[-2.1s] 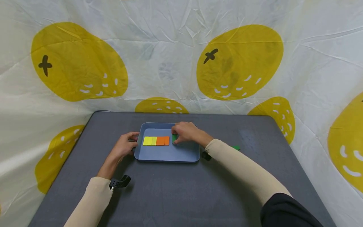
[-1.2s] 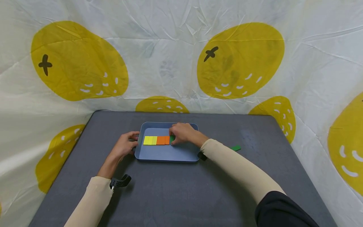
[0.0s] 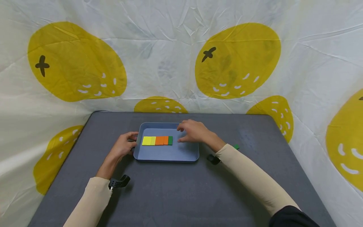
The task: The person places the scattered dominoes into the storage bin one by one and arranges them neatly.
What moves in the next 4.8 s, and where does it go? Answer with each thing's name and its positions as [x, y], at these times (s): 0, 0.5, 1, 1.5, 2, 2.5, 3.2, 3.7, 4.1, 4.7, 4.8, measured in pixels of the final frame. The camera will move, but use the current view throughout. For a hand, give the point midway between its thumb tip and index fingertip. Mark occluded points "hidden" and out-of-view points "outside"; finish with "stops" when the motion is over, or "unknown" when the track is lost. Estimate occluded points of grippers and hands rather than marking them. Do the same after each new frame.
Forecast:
green domino: [236, 147] [236, 147] [236, 147] [236, 147] [236, 147] [235, 148] [235, 146] [234, 147] [230, 144] [220, 139] [219, 138]
right hand: [181, 137] [200, 136] [214, 137] [227, 139] [236, 144] [238, 147] [238, 148] [237, 147] [233, 144] [224, 141] [222, 141]

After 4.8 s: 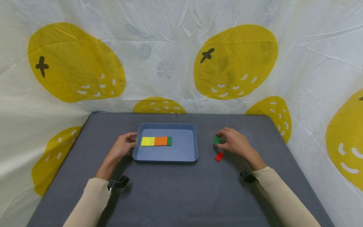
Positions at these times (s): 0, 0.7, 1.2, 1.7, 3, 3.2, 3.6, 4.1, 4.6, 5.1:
green domino: [217, 140] [204, 136] [193, 135] [185, 135] [175, 138] [174, 139] stops
right hand: [221, 142] [207, 139] [196, 137] [188, 136] [178, 140] [177, 140] [177, 142] [176, 142] [179, 139] [189, 139]

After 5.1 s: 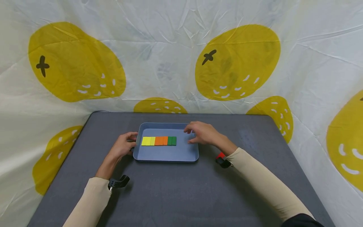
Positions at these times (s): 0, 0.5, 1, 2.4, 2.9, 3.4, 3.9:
red domino: [221, 155] [221, 155] [221, 155] [220, 156] [216, 153] [210, 148] [203, 143]
right hand: [190, 139] [201, 143] [211, 149] [224, 157] [220, 154] [213, 148] [206, 143]

